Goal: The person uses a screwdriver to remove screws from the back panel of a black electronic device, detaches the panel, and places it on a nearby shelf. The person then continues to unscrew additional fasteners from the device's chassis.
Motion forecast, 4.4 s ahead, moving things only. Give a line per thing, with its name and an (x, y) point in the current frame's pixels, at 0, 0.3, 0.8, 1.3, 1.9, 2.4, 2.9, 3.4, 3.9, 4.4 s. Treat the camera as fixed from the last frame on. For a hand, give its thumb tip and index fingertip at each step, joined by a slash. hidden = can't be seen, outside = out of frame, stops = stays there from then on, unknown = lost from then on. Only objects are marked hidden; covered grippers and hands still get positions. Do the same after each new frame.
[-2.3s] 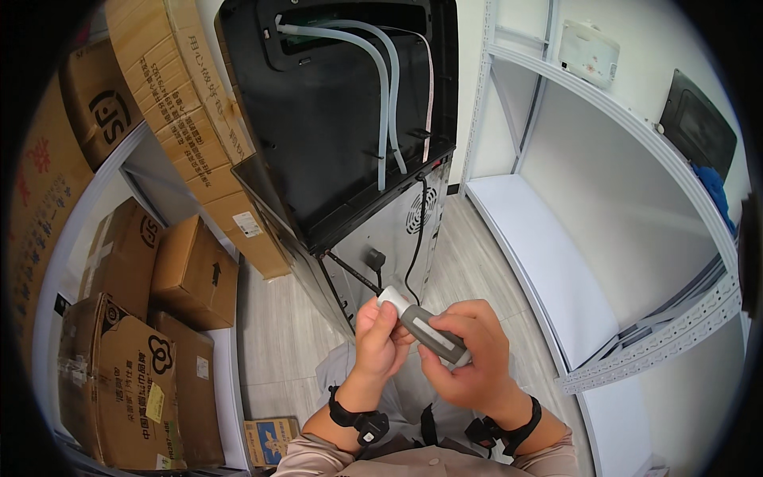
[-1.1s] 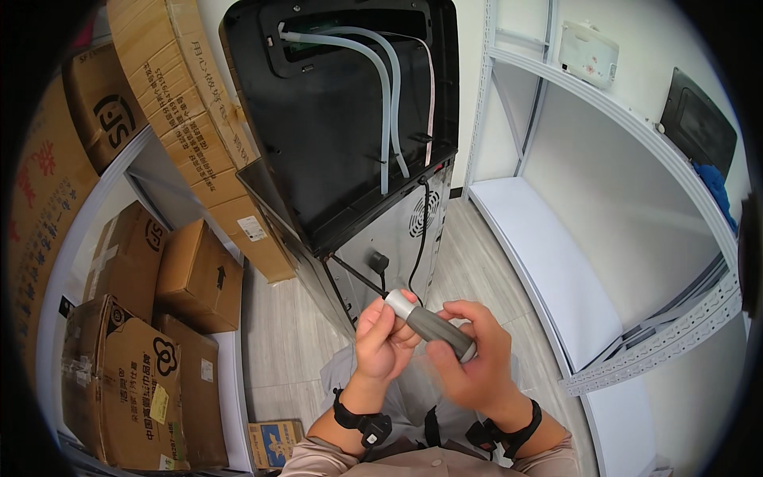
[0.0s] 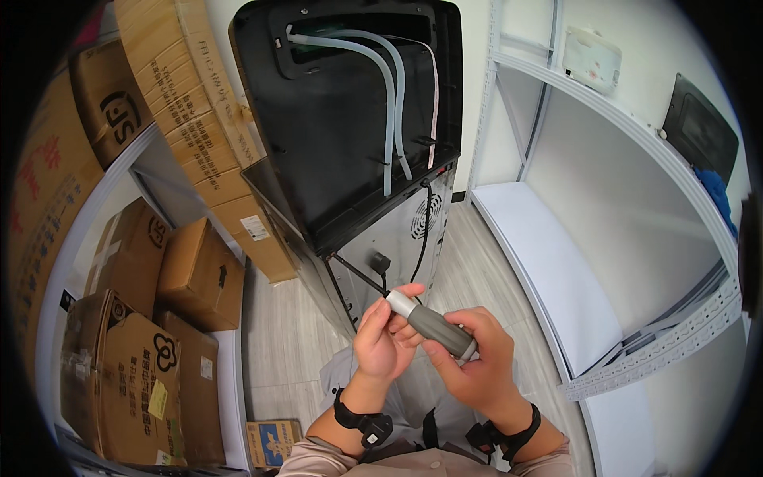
left hand: (385, 300)/(415, 287) (378, 294)/(407, 288) (341, 270)/(362, 256) (359, 271)/(380, 258) (369, 279)/(391, 284) (374, 282)/(395, 286) (370, 286)/(395, 290) (369, 288)/(391, 292) (362, 285)/(387, 290) (381, 298)/(413, 306)
right hand: (431, 345)/(450, 318) (432, 347)/(449, 323) (433, 345)/(452, 322) (434, 346)/(458, 318) (440, 345)/(440, 326) (432, 334)/(449, 308) (431, 339)/(444, 316) (426, 344)/(441, 318) (420, 350)/(430, 322) (424, 351)/(413, 340)

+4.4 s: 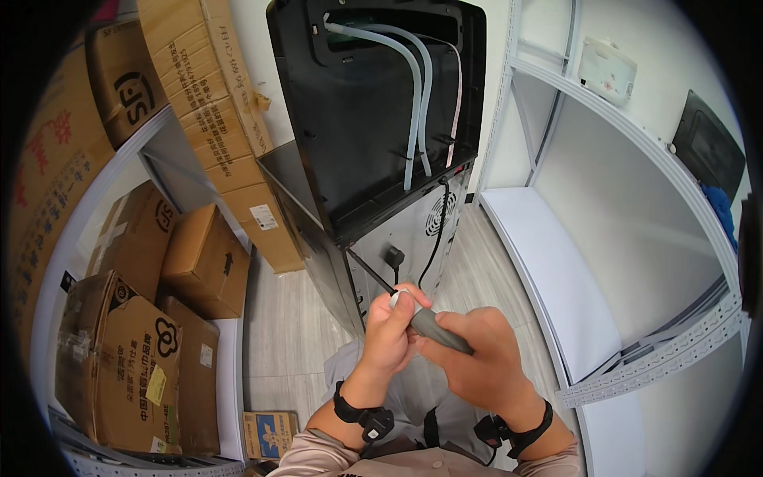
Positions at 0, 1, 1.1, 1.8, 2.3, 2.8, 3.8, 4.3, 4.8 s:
gray-handled screwdriver: (418, 316) (426, 308) (426, 308) (424, 313) (427, 318) (453, 334) (393, 349) (347, 368) (364, 366)
left hand: (398, 290)/(427, 301) (355, 268)/(389, 261) (347, 265)/(381, 258) (341, 250)/(356, 249) (347, 254)/(358, 255) (363, 270)/(371, 276) (396, 329)/(398, 339) (358, 356)/(352, 366) (386, 357)/(369, 367)
right hand: (437, 346)/(429, 334) (446, 343)/(457, 312) (447, 342)/(458, 311) (435, 345)/(454, 313) (443, 350)/(453, 332) (468, 359)/(484, 339) (433, 360)/(438, 342) (361, 261)/(365, 252) (359, 255)/(362, 251)

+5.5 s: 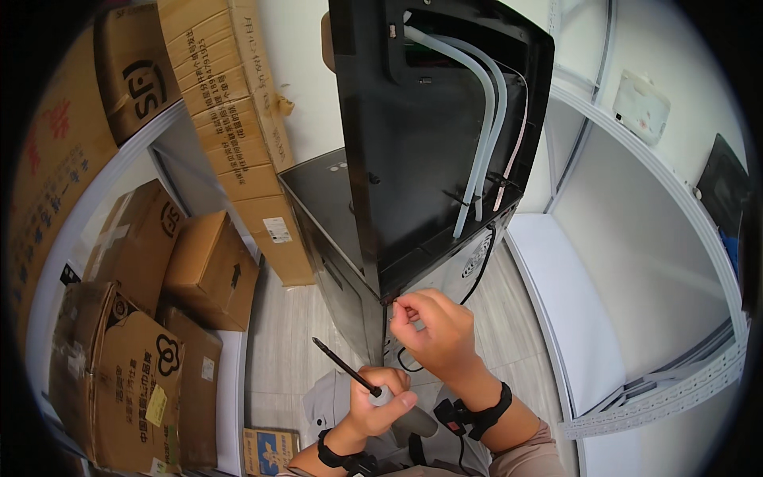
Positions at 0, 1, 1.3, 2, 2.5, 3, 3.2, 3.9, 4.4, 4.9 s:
gray-handled screwdriver: (389, 402) (386, 402) (381, 402) (375, 387) (377, 388) (383, 393) (393, 394) (461, 395) (455, 384) (454, 382)
small dark screw: (393, 299) (394, 299) (395, 298) (412, 343) (408, 391) (408, 393) hidden hidden hidden hidden
left hand: (414, 395)/(394, 404) (408, 392)/(390, 402) (403, 394)/(385, 403) (374, 374)/(379, 380) (369, 376)/(394, 364) (375, 375)/(395, 374) (384, 371)/(394, 383) (410, 358)/(434, 359) (413, 341)/(434, 348) (411, 339)/(430, 347)
right hand: (401, 308)/(405, 303) (403, 304)/(408, 307) (402, 304)/(408, 306) (419, 348)/(424, 344) (423, 396)/(424, 391) (428, 404)/(430, 397) (431, 428)/(432, 405) (478, 420)/(484, 395) (469, 412)/(477, 388) (468, 409)/(474, 386)

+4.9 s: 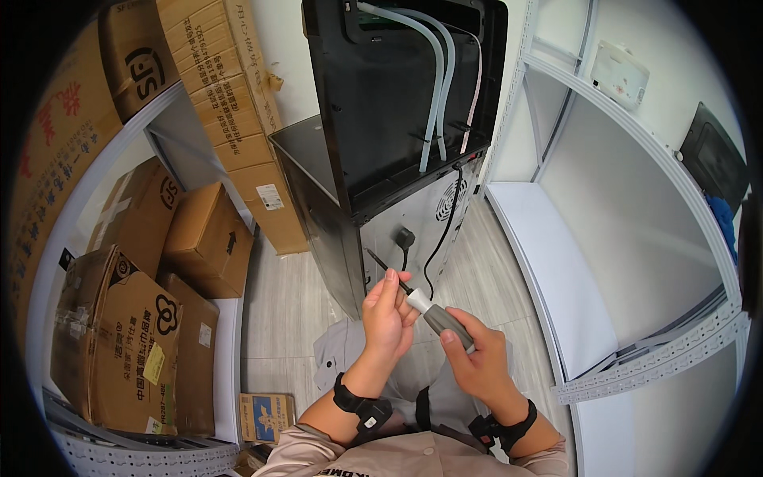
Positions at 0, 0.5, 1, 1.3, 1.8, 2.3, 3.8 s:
right hand: (444, 335)/(449, 313) (445, 333)/(450, 312) (443, 330)/(447, 307) (441, 341)/(441, 308) (446, 321)/(442, 312) (444, 333)/(452, 299) (442, 330)/(461, 298)

